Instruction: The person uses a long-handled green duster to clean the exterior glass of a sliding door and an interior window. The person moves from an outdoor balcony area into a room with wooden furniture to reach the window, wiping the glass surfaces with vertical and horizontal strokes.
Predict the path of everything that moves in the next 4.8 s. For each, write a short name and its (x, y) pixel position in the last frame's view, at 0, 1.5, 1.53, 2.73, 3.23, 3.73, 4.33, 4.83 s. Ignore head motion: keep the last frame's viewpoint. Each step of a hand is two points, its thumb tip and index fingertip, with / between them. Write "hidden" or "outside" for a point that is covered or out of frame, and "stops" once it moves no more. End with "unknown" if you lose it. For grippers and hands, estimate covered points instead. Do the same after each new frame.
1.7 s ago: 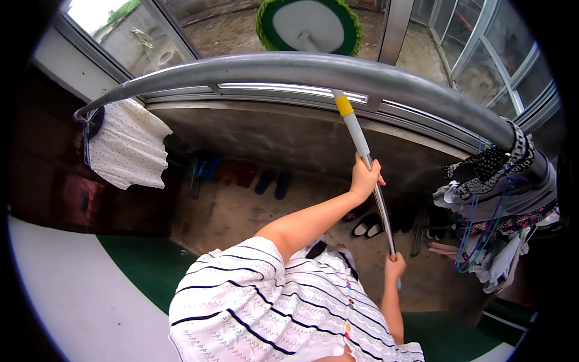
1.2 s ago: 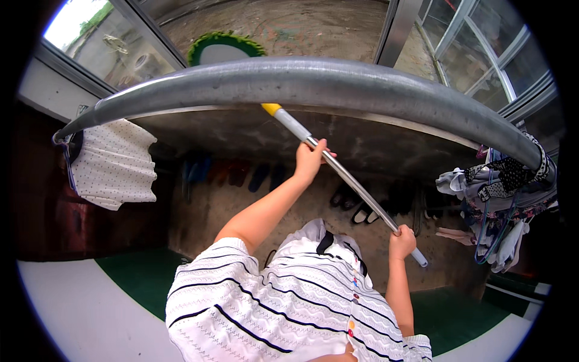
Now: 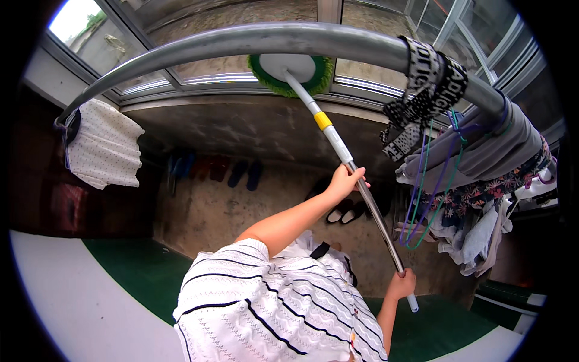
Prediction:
long-handled green duster: (333, 138) (347, 156) (350, 159) (422, 260) (459, 262) (479, 254) (514, 244) (525, 195)
left hand: (363, 169)/(358, 171) (371, 189)/(367, 193) (374, 191)/(370, 195) (395, 240)/(393, 245) (435, 248)/(434, 250) (453, 250)/(454, 251) (502, 244)/(501, 248) (533, 210)/(529, 209)
right hand: (402, 273)/(404, 273) (391, 290)/(392, 292) (392, 291)/(393, 293) (471, 291)/(473, 290) (496, 281)/(498, 279) (510, 262)/(511, 259) (532, 273)/(534, 271) (521, 258)/(520, 260)

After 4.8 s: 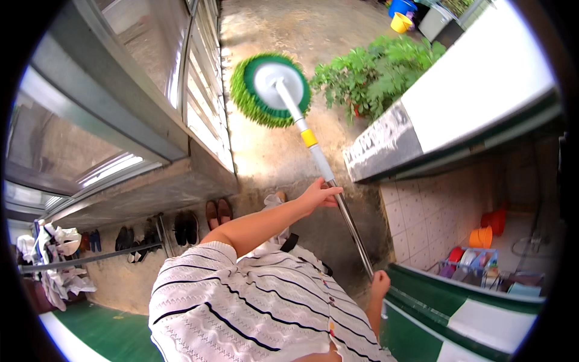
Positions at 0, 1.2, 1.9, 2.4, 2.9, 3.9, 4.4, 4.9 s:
long-handled green duster: (318, 156) outside outside outside outside outside outside outside
left hand: (339, 187)/(334, 183) (296, 18)/(291, 12) outside outside outside outside outside outside
right hand: (378, 272)/(375, 276) outside outside outside outside outside outside outside

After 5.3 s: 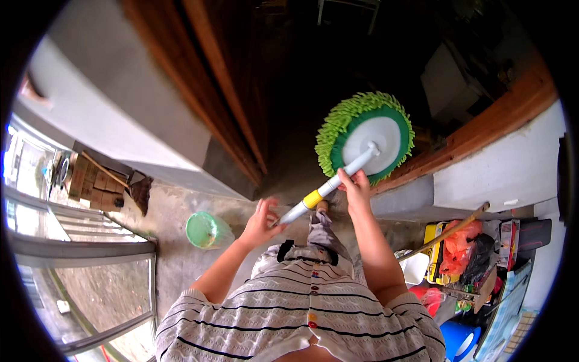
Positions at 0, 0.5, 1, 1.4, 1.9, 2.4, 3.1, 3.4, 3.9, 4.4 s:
long-handled green duster: (313, 199) (350, 130) (356, 144) (339, 142) (316, 96) (271, 46) (214, 26) (198, 23) (178, 24) (149, 34)
left hand: (287, 223)/(279, 206) (353, 142)/(347, 139) (361, 152)/(352, 145) (345, 148)/(337, 148) (324, 98)/(318, 100) (277, 45)/(272, 48) (219, 24)/(216, 27) (202, 21)/(199, 24) (181, 22)/(179, 24) (152, 32)/(150, 34)
right hand: (340, 170)/(344, 169) (360, 111)/(364, 109) (374, 135)/(374, 112) (364, 131)/(362, 106) (329, 75)/(318, 67) (291, 35)/(285, 32) (227, 7)/(225, 11) outside/(210, 6) (180, 10)/(174, 11) (147, 23)/(143, 24)

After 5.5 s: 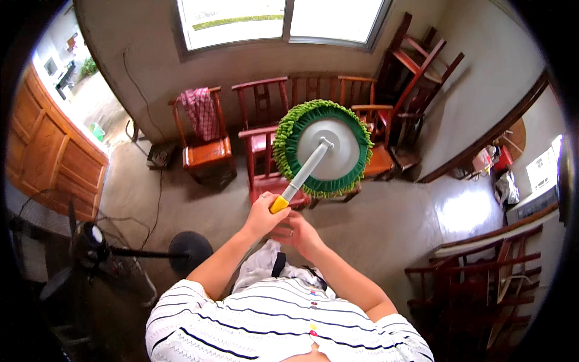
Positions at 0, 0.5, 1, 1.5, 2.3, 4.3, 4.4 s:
long-handled green duster: (282, 201) (344, 79) (334, 24) (316, 11) outside (280, 51) (274, 50)
left hand: (288, 209)/(282, 204) (355, 76)/(349, 79) (351, 23)/(342, 22) (332, 4)/(327, 4) (373, 51)/(359, 48) (253, 106)/(247, 106) (247, 106)/(242, 106)
right hand: (286, 218)/(280, 210) (298, 151)/(302, 139) (309, 101)/(312, 103) (353, 128)/(358, 128) (370, 55)/(371, 63) (276, 64)/(270, 70) (272, 63)/(266, 68)

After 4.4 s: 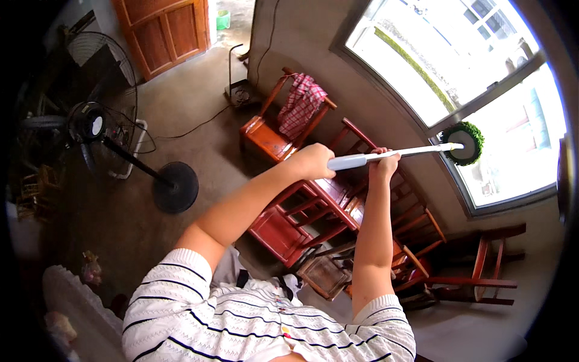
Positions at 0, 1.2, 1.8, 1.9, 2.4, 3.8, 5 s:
long-handled green duster: (416, 151) (386, 48) (389, 47) (386, 60) (444, 139) (444, 161) (458, 188)
left hand: (332, 177)/(328, 168) (300, 19)/(298, 11) (311, 6)/outside (312, 7)/outside (296, 127)/(305, 122) (323, 156)/(320, 155) (391, 182)/(383, 181)
right hand: (399, 154)/(389, 152) (348, 43)/(341, 53) (335, 56)/(327, 63) (333, 63)/(326, 70) (380, 126)/(371, 133) (389, 144)/(384, 153) (438, 191)/(428, 186)

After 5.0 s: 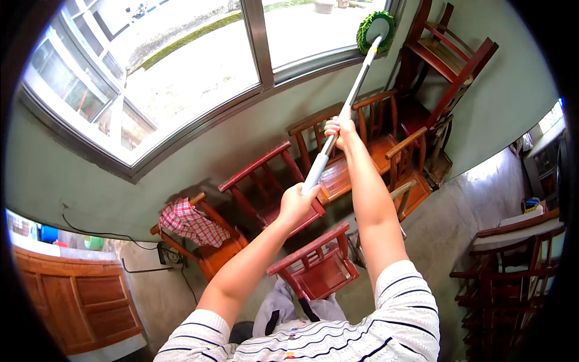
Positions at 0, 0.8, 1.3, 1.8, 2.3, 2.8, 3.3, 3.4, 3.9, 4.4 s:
long-handled green duster: (359, 81) (296, 81) outside (311, 37) (326, 114) outside outside outside (361, 28) (315, 103)
left hand: (316, 188)/(310, 195) (270, 285)/(269, 293) (289, 161)/(288, 173) (290, 226)/(288, 234) (301, 258)/(300, 264) (290, 232)/(290, 246) (309, 41)/(315, 79) (309, 56)/(312, 90) (298, 152)/(295, 172) (267, 253)/(270, 267)
right hand: (347, 106)/(337, 122) (278, 184)/(270, 208) (283, 26)/(273, 51) (294, 138)/(282, 161) (312, 184)/(302, 202) (300, 98)/(289, 133) outside outside (332, 79)/(317, 99) (288, 184)/(278, 203)

